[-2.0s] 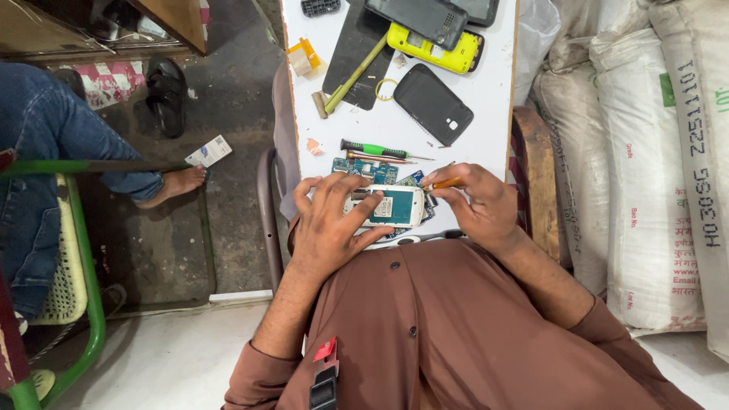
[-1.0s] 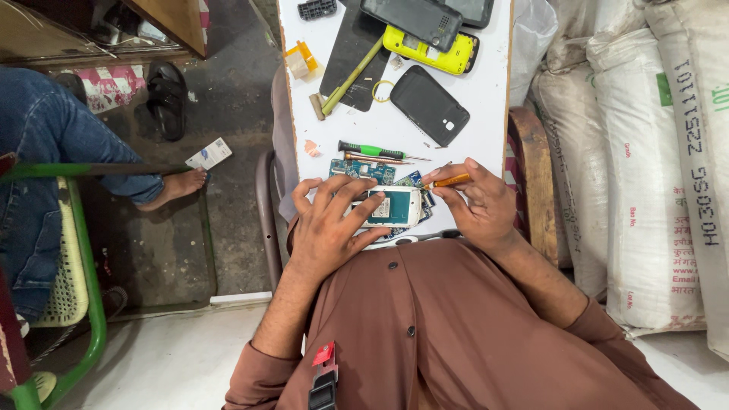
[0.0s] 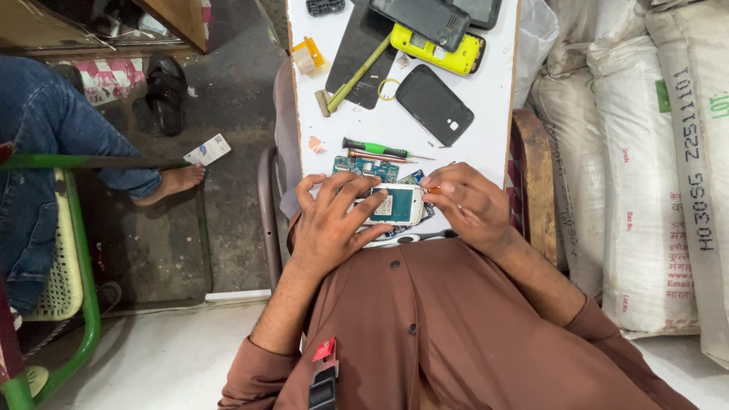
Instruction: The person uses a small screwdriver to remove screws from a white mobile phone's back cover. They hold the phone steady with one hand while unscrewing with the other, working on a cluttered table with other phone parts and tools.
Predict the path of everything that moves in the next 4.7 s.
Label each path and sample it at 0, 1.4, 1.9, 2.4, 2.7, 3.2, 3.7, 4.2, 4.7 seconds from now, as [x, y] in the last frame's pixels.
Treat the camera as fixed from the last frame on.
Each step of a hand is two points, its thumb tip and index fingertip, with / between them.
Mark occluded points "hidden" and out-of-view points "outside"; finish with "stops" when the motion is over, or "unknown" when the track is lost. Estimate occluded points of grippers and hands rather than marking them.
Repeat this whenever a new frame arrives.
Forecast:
orange precision screwdriver: [439, 190] [451, 175] [455, 171] [450, 181] [441, 188] [442, 182] [454, 167] stops
right hand: [424, 199]/[441, 182] [444, 186]/[470, 151] [448, 181]/[477, 142] [441, 189]/[466, 160] [428, 199]/[451, 173] [430, 190]/[437, 171] [448, 178]/[476, 135] [446, 179]/[474, 137] [443, 174]/[472, 126]

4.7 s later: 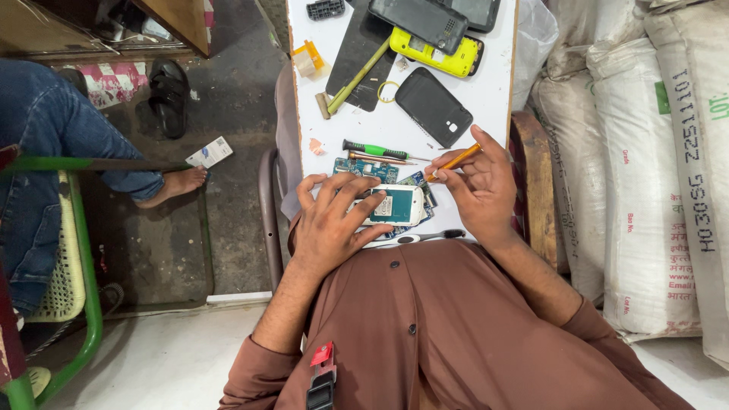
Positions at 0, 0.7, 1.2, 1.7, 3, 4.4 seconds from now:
orange precision screwdriver: [452, 163] [445, 151] [445, 147] [446, 149] [450, 152] [442, 189]
right hand: [443, 174]/[472, 127] [431, 160]/[467, 103] [432, 155]/[463, 98] [434, 155]/[466, 101] [439, 158]/[471, 109] [455, 197]/[453, 185]

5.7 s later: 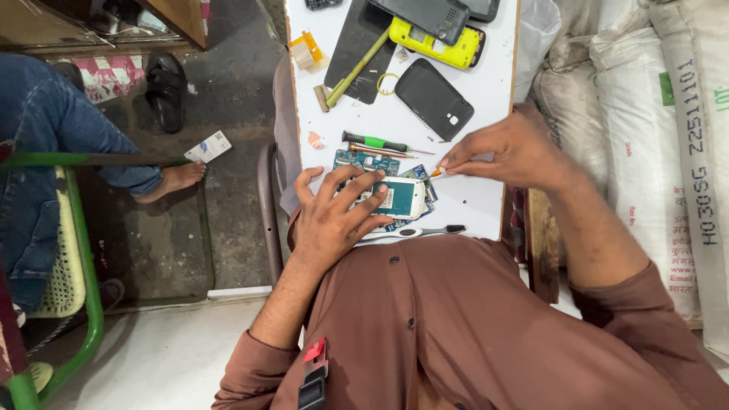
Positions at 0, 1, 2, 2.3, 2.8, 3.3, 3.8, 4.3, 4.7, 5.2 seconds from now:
orange precision screwdriver: [441, 171] [441, 191] [440, 190] [441, 187] [462, 178] [462, 179] [459, 181] [460, 178] [468, 169] [462, 153]
left hand: [391, 224]/[382, 195] [392, 221]/[381, 191] [390, 222]/[380, 193] [389, 221]/[380, 190] [390, 220]/[379, 188] [389, 219]/[380, 190] [390, 221]/[379, 191] [391, 221]/[380, 190] [394, 225]/[384, 192] [410, 187]/[411, 177]
right hand: [453, 174]/[450, 164] [448, 202]/[449, 195] [446, 198]/[448, 190] [449, 193]/[447, 183] [454, 176]/[446, 174] [456, 177]/[447, 175] [455, 180]/[447, 176] [458, 176]/[448, 173] [470, 167]/[460, 162] [466, 152]/[457, 145]

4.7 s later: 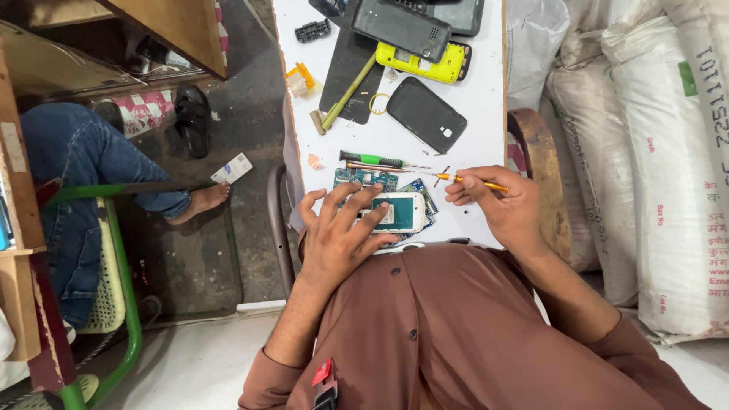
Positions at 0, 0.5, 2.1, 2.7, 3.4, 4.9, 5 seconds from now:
orange precision screwdriver: [467, 181] [458, 166] [457, 196] [458, 196] [457, 196] [436, 202] [433, 204]
left hand: [395, 239]/[383, 208] [408, 202]/[409, 192] [394, 232]/[384, 202] [394, 232]/[384, 202] [394, 231]/[384, 202] [398, 243]/[383, 200] [398, 245]/[383, 200]
right hand: [468, 179]/[459, 175] [462, 166]/[454, 159] [454, 201]/[454, 195] [455, 199]/[455, 193] [453, 199]/[453, 194] [446, 211]/[446, 209] [443, 220]/[440, 210]

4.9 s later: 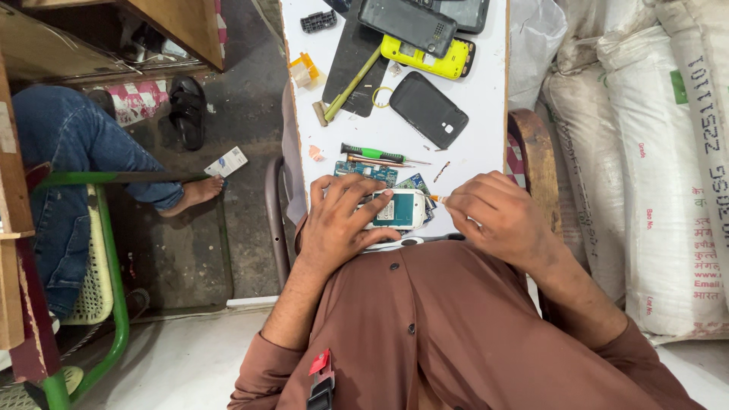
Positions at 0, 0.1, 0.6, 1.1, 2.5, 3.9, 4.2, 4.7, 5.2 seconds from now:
orange precision screwdriver: [440, 198] [437, 200] [439, 197] [454, 199] [440, 195] [426, 203] [421, 228] stops
left hand: [400, 239]/[387, 194] [400, 240]/[387, 194] [400, 236]/[386, 195] [399, 234]/[385, 196] [398, 230]/[384, 190] stops
right hand: [450, 207]/[450, 205] [447, 216]/[444, 206] [448, 209]/[446, 199] [456, 203]/[452, 193] [450, 200]/[446, 194] [452, 245]/[433, 204] [412, 236]/[414, 216] [398, 241]/[410, 229] [402, 235]/[402, 222]

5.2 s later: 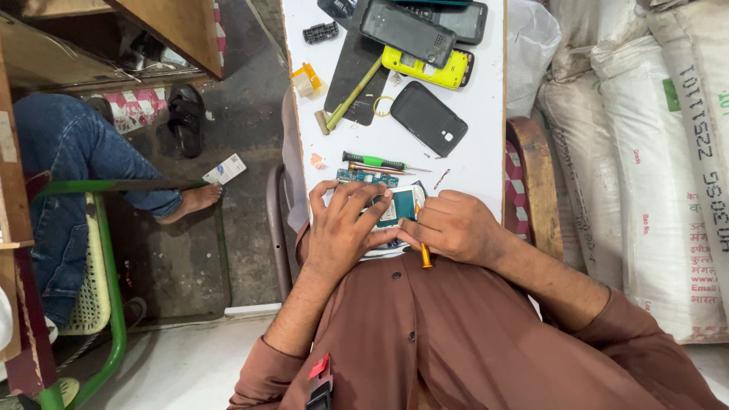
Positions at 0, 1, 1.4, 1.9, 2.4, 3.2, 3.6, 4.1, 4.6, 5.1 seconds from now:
orange precision screwdriver: [421, 233] [459, 198] [466, 197] [466, 196] [463, 195] stops
right hand: [402, 238]/[402, 225] [448, 196]/[437, 183] [445, 194]/[444, 185] [440, 193]/[440, 185] [439, 193]/[435, 180] stops

